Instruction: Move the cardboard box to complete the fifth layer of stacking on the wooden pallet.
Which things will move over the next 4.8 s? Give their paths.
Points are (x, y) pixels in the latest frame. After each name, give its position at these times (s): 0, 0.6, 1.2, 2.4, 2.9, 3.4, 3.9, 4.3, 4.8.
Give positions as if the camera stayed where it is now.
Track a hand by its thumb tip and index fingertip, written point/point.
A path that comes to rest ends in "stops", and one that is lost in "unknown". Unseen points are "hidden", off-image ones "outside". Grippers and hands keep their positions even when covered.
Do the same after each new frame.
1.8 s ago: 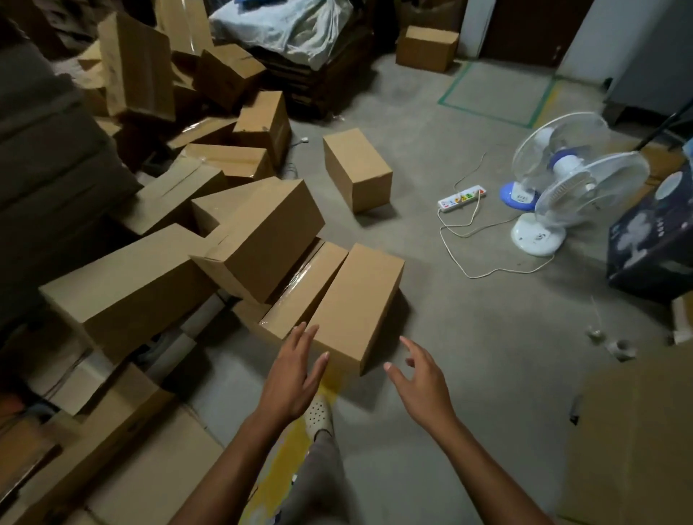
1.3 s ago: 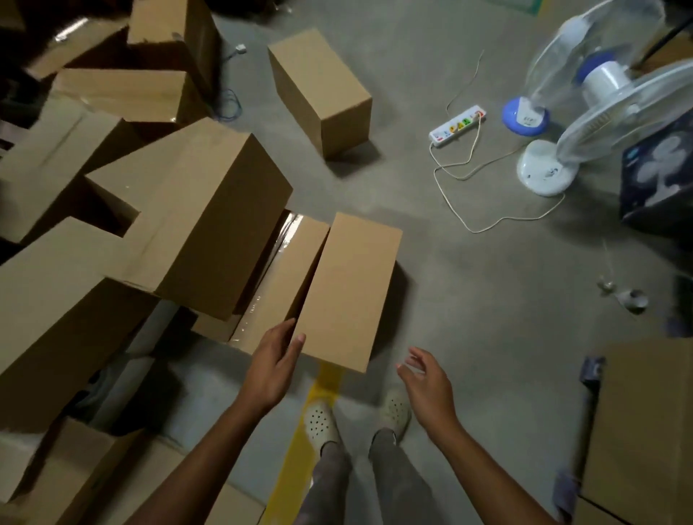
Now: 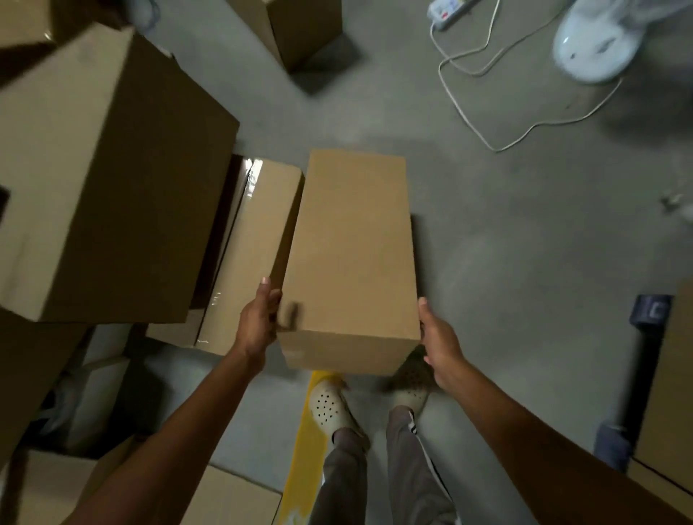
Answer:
plain brown cardboard box: (351, 260) (400, 381) (458, 447) hidden hidden hidden hidden hidden hidden
left hand: (265, 278)/(283, 289) (53, 229)/(212, 220) unknown
right hand: (420, 293)/(405, 318) outside/(660, 292) unknown

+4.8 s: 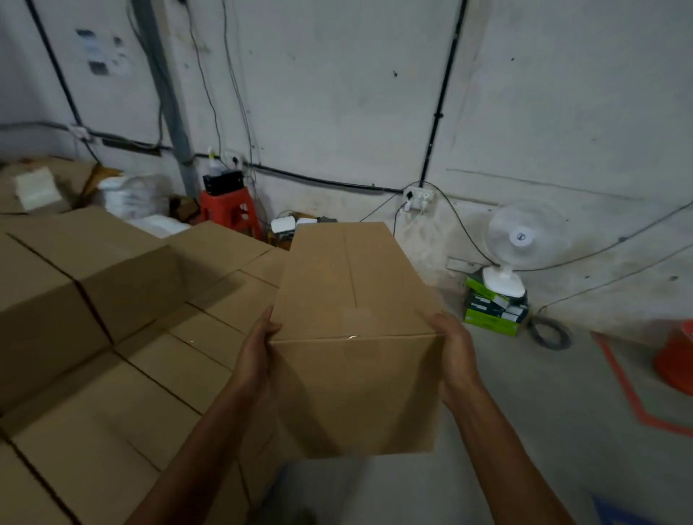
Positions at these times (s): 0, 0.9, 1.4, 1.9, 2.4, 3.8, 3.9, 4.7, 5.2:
plain brown cardboard box: (355, 336) (269, 218) (239, 215) (212, 225) (192, 231) (177, 228) stops
left hand: (279, 322)/(292, 306) (251, 206)/(246, 199) (221, 198)/(215, 197) (198, 220)/(199, 214) (179, 230)/(182, 228) (169, 245)/(162, 244) (169, 245)/(163, 244) (176, 217)/(156, 220) (216, 195)/(191, 187)
right hand: (423, 310)/(416, 308) (310, 197)/(307, 202) (274, 187)/(271, 195) (243, 198)/(245, 205) (228, 219)/(229, 222) (202, 239)/(189, 221) (202, 240)/(190, 221) (199, 218)/(196, 198) (233, 184)/(230, 168)

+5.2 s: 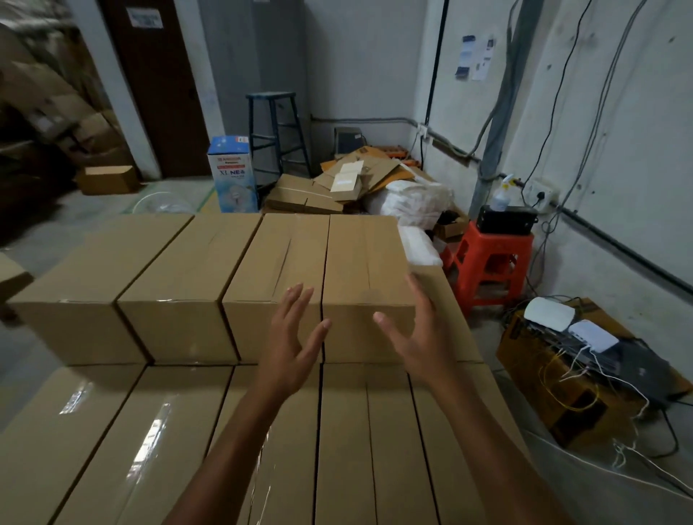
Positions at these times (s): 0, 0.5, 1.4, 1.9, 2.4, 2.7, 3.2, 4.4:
brown cardboard box with a slit seam: (11, 281) (11, 281) (11, 281) (11, 281) (11, 281) (11, 281) (11, 281) outside
left hand: (326, 322)/(310, 285) outside unknown
right hand: (375, 313)/(407, 272) outside unknown

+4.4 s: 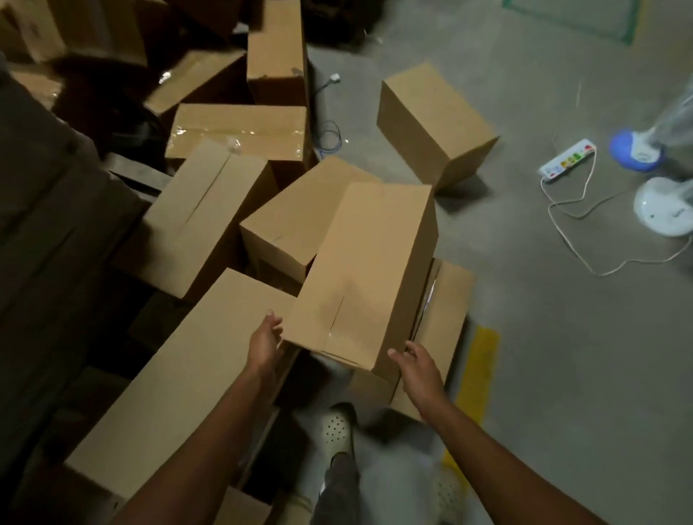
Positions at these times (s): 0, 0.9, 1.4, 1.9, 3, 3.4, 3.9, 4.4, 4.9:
brown cardboard box with a slit seam: (366, 276) (385, 278) (423, 386) outside outside hidden hidden hidden hidden
left hand: (273, 314)/(286, 321) (317, 280)/(322, 281) (468, 267)/(453, 257) outside unknown
right hand: (388, 350)/(403, 341) (430, 313)/(439, 322) (636, 411)/(627, 390) outside unknown

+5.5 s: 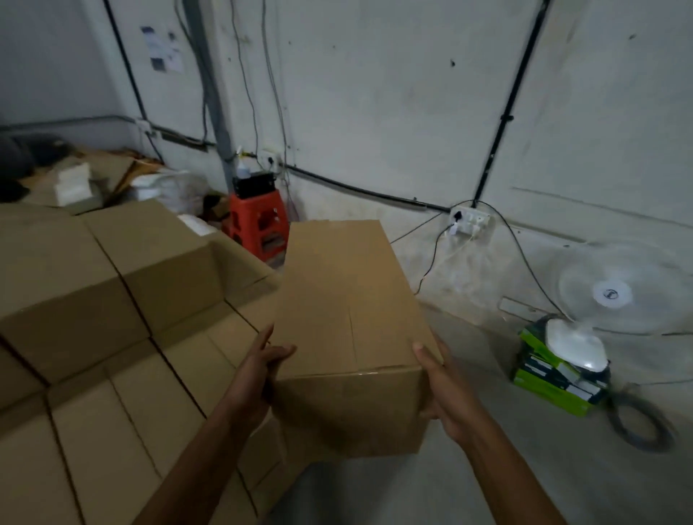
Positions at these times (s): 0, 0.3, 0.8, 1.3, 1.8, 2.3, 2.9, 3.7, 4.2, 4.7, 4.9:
brown cardboard box with a slit seam: (349, 338) (322, 305) (301, 253) (275, 237) (242, 231) (229, 232) (223, 229) stops
left hand: (294, 345)/(286, 318) (285, 312)/(272, 293) (276, 250)/(262, 241) (262, 221)/(247, 219) (230, 229)/(230, 228) (229, 239)/(206, 227) (220, 241)/(200, 234) (212, 237)/(196, 235) (213, 235)/(197, 233) (224, 211)/(204, 206) (234, 198)/(210, 192)
right hand: (413, 339)/(423, 326) (380, 294)/(386, 283) (342, 229)/(344, 223) (312, 210)/(310, 209) (279, 214)/(279, 212) (257, 231)/(255, 211) (244, 238)/(234, 221) (242, 238)/(232, 220) (243, 239)/(233, 221) (244, 215)/(239, 196) (252, 197)/(252, 176)

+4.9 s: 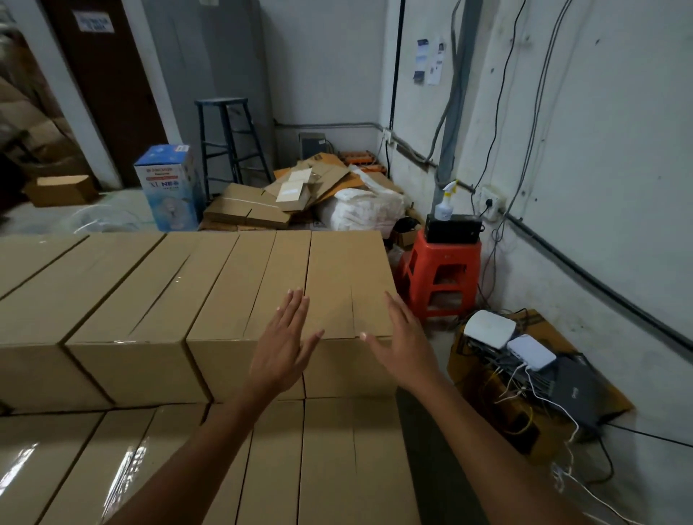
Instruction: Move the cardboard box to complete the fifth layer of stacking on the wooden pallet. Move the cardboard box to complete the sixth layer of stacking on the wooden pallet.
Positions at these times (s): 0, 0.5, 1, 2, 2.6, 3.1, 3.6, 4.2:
left hand: (321, 329)/(306, 294) outside/(231, 482) unknown
right hand: (361, 331)/(387, 287) outside/(438, 477) unknown

